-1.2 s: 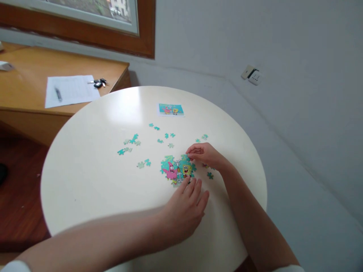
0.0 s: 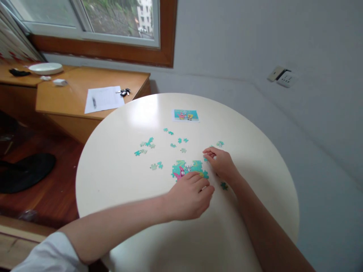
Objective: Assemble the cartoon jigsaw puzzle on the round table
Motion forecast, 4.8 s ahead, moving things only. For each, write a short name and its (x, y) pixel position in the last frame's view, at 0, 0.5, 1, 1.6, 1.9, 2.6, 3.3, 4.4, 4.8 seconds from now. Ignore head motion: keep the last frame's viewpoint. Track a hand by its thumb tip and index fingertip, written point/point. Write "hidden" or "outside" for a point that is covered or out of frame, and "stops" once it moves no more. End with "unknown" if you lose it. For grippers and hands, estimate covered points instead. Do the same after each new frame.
left hand: (211, 195)/(210, 194) (138, 122)/(137, 126) (140, 134)/(141, 136) (152, 141)/(150, 139) (150, 141)/(148, 141) (143, 146)/(141, 146) (141, 151)/(142, 150) (145, 148)/(147, 148) (147, 148)/(148, 148)

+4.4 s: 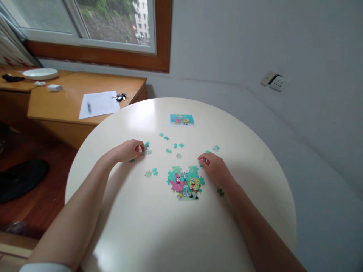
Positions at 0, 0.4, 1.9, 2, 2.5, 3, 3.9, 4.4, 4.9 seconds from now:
left hand: (140, 154)/(143, 154) (142, 155)/(143, 154) (143, 155)/(140, 154) (144, 155)/(140, 154) (143, 155)/(139, 154) (145, 147)/(145, 146) (144, 148)/(144, 148) (152, 149)/(155, 147) (152, 151)/(157, 149)
right hand: (201, 160)/(198, 162) (201, 160)/(198, 162) (201, 160)/(197, 161) (203, 159)/(199, 160) (225, 152)/(219, 151) (226, 162)/(224, 164) (216, 181)/(214, 179) stops

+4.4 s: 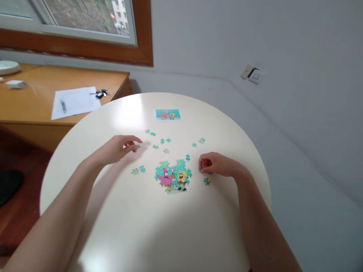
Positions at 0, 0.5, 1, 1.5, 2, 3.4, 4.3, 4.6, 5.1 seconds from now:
left hand: (137, 146)/(140, 144) (137, 148)/(143, 146) (139, 148)/(142, 145) (146, 149)/(147, 149) (142, 152)/(148, 150) (137, 148)/(143, 150) (139, 145)/(141, 147) (138, 142)/(140, 144) (136, 140)/(138, 141)
right hand: (203, 171)/(202, 170) (201, 171)/(202, 170) (201, 172)/(202, 170) (202, 172)/(201, 170) (202, 171)/(202, 170) (199, 169)/(200, 169) (197, 167)/(200, 168) (197, 163)/(199, 167) (198, 155)/(196, 159)

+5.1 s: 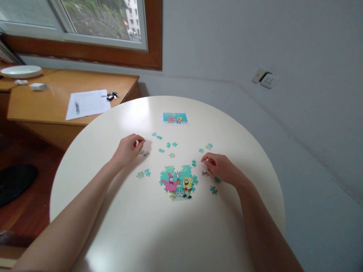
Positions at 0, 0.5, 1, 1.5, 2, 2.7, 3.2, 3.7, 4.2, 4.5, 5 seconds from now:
teal jigsaw piece: (217, 180) (217, 180) (217, 180) (217, 180) (216, 177) (225, 143) (215, 147) (210, 147) stops
left hand: (143, 142)/(145, 144) (143, 142)/(145, 144) (142, 142)/(144, 143) (143, 142)/(144, 144) (140, 141)/(142, 142) (124, 134)/(127, 132) (122, 133)/(124, 130) (117, 132)/(118, 131) (115, 131)/(117, 132) (114, 131)/(116, 132) (117, 131)/(119, 131)
right hand: (205, 162)/(203, 165) (200, 160)/(196, 162) (221, 169)/(221, 171) (220, 181)/(217, 178) (218, 177)/(219, 178) (224, 140)/(226, 141) (214, 144)/(217, 142) (210, 147)/(213, 142) stops

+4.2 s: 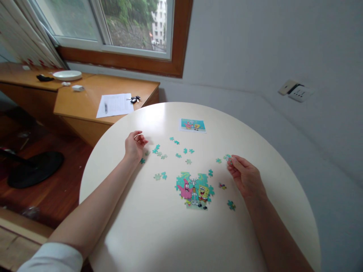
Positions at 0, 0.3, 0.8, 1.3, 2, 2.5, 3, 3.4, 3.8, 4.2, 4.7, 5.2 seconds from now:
teal jigsaw piece: (229, 159) (230, 160) (230, 159) (228, 159) (227, 159) (227, 160) (227, 160) (226, 160) (226, 161) (226, 161) (223, 161) (223, 162)
teal jigsaw piece: (142, 161) (142, 161) (142, 161) (142, 161) (142, 161) (142, 161) (142, 161) (142, 161) (143, 160) (149, 159) (157, 160) (159, 161)
left hand: (139, 132)/(140, 133) (138, 132)/(139, 133) (140, 132)/(142, 133) (157, 150)/(151, 146) (146, 149)/(144, 147) (148, 148)/(143, 147) (148, 157)/(152, 157) (147, 159)/(146, 158) (142, 163)/(144, 162) (149, 163)/(150, 162) (158, 165)/(159, 164) (163, 165)/(159, 164)
right hand: (229, 157)/(232, 156) (231, 157)/(231, 157) (229, 157)/(232, 155) (228, 158)/(230, 155) (227, 158)/(229, 156) (227, 158)/(229, 156) (227, 159)/(228, 156) (226, 159)/(228, 156) (226, 159)/(228, 156) (226, 159)/(227, 156) (225, 159)/(226, 157) (223, 160)/(224, 159)

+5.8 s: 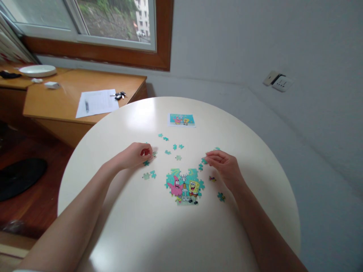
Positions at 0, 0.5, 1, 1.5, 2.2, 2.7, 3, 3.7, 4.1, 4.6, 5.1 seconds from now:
teal jigsaw piece: (204, 161) (202, 164) (199, 173) (199, 174) (199, 171) (199, 165) (211, 160) (214, 161) hidden hidden hidden
left hand: (151, 156)/(150, 159) (152, 156)/(150, 159) (153, 157)/(149, 158) (153, 157)/(149, 158) (153, 156)/(149, 158) (163, 151)/(163, 148) (196, 192)/(195, 169) (154, 187)/(155, 165) (158, 176)/(155, 154) (164, 158)/(162, 142) (163, 148)/(163, 137)
right hand: (204, 158)/(206, 155) (200, 163)/(202, 158) (199, 174)/(198, 173) (200, 175)/(198, 174) (200, 173)/(197, 171) (199, 167)/(196, 163) (210, 161)/(206, 160) (214, 192)/(208, 174) (210, 173)/(208, 158) (201, 157)/(200, 144) (201, 148)/(201, 138)

